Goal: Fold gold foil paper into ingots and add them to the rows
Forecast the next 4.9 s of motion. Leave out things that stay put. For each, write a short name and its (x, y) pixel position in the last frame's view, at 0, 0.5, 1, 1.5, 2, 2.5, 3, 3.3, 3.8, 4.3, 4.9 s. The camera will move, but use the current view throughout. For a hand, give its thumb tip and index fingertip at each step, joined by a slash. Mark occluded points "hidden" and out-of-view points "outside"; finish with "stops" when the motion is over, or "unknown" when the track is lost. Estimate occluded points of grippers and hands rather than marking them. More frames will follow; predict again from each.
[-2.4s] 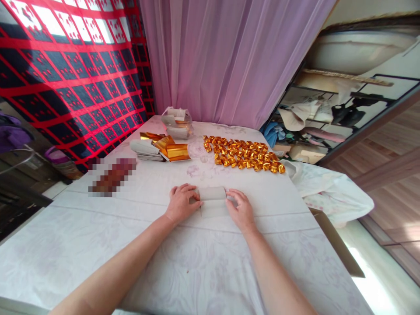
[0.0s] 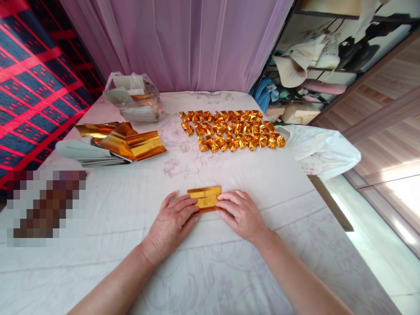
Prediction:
gold foil paper sheet with white back: (205, 199) (205, 197) (206, 197) (205, 196) (203, 195) (204, 196) (204, 196) (205, 197) (204, 197) (203, 198) (206, 209)
left hand: (195, 216)/(200, 209) (190, 206)/(189, 210) (189, 207)/(197, 204) (188, 210)/(198, 206) (188, 216)/(197, 208) (190, 214)/(196, 210) stops
right hand: (218, 208)/(215, 206) (219, 201)/(219, 204) (218, 199)/(220, 197) (213, 201)/(219, 198) (221, 197)/(220, 197) (219, 196)/(217, 187) (221, 196)/(217, 186) (218, 197)/(216, 185) (220, 196)/(219, 191) (223, 194)/(223, 196) (222, 194)/(223, 197)

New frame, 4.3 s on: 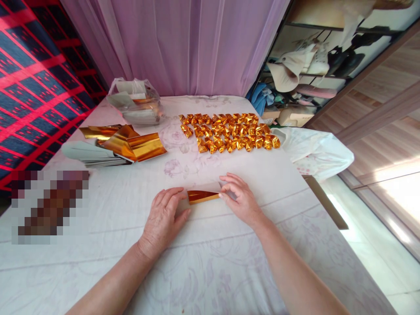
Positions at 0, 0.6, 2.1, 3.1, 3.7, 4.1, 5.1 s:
gold foil paper sheet with white back: (202, 197) (205, 206) (195, 200) (197, 193) (194, 199) (194, 203) (199, 203)
left hand: (186, 207)/(187, 198) (188, 207)/(189, 200) (187, 201)/(185, 205) (179, 201)/(178, 190) (182, 200)/(181, 204) (180, 199)/(178, 206) (195, 227)/(194, 209)
right hand: (221, 192)/(221, 194) (220, 192)/(221, 195) (204, 204)/(196, 199) (212, 195)/(214, 207) (210, 196)/(209, 202) (209, 194)/(210, 204) (223, 203)/(209, 200)

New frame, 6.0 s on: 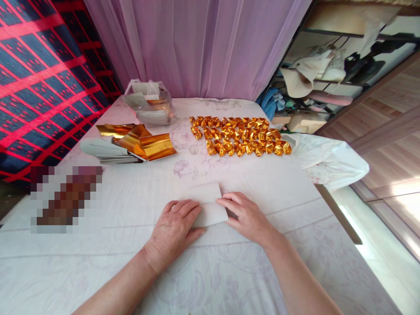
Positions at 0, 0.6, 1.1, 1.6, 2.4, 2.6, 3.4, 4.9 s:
gold foil paper sheet with white back: (207, 205) (208, 203) (205, 207) (195, 201) (210, 206) (213, 205) (211, 198) (211, 195)
left hand: (202, 225)/(203, 210) (203, 227)/(203, 202) (207, 247)/(201, 196) (188, 198)/(191, 199) (188, 202)/(184, 185) (202, 231)/(206, 207) (203, 215)/(204, 205) (219, 243)/(217, 210)
right hand: (230, 213)/(214, 202) (225, 208)/(214, 191) (212, 216)/(205, 194) (210, 214)/(199, 202) (225, 201)/(223, 184) (228, 200)/(224, 181) (225, 206)/(223, 206) (223, 201)/(228, 206)

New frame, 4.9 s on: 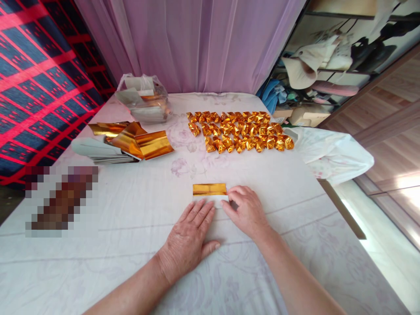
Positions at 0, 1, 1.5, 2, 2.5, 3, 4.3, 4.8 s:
left hand: (219, 243)/(217, 210) (219, 241)/(217, 209) (220, 241)/(217, 208) (220, 240)/(216, 209) (221, 238)/(217, 209) (195, 227)/(193, 210) (192, 205)/(198, 201) (193, 202)/(196, 199)
right hand: (223, 200)/(228, 205) (224, 200)/(226, 197) (220, 201)/(224, 200) (224, 201)/(228, 201) (227, 201)/(229, 201) (227, 201)/(227, 197) (226, 208)/(221, 208) (228, 205)/(224, 202)

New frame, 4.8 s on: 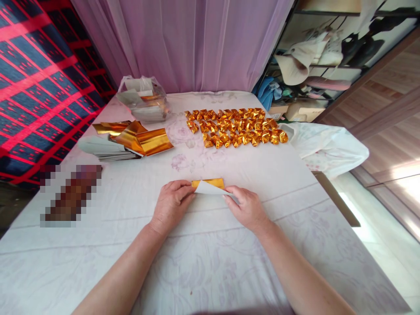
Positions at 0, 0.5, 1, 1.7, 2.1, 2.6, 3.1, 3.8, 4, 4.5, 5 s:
gold foil paper sheet with white back: (209, 188) (209, 191) (205, 198) (206, 204) (207, 199) (210, 189) (209, 191) (208, 192) (207, 192) (207, 189) (208, 189)
left hand: (193, 193)/(196, 191) (188, 200)/(197, 192) (192, 194)/(192, 193) (203, 189)/(211, 164) (201, 192)/(200, 162) (205, 197)/(209, 185) (208, 211)/(210, 196) (207, 212)/(208, 200) (205, 211)/(207, 203) (198, 198)/(200, 188) (197, 197)/(202, 189)
right hand: (226, 195)/(222, 192) (224, 195)/(221, 192) (216, 208)/(214, 205) (214, 188)/(216, 194) (216, 187)/(215, 192) (221, 183)/(219, 185) (232, 195)/(220, 187) (226, 200)/(218, 198) (224, 201)/(219, 199) (222, 191)/(224, 198) (221, 190)/(224, 196)

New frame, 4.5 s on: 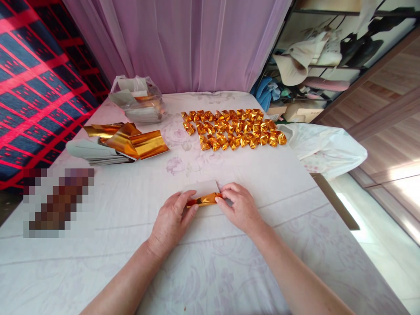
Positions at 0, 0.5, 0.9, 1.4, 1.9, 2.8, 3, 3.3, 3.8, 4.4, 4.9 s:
left hand: (194, 204)/(196, 193) (192, 203)/(198, 194) (209, 222)/(210, 206) (208, 223)/(210, 205) (209, 223)/(210, 206) (208, 222)/(209, 205) (208, 222)/(210, 205) (208, 221)/(211, 205) (207, 221)/(210, 204) (191, 221)/(196, 209) (184, 222)/(187, 213)
right hand: (218, 196)/(221, 203) (218, 195)/(221, 201) (218, 194)/(221, 201) (218, 194)/(221, 200) (218, 195)/(221, 199) (217, 198)/(218, 197) (223, 198)/(217, 198) (227, 194)/(218, 194) (213, 194)/(209, 196) stops

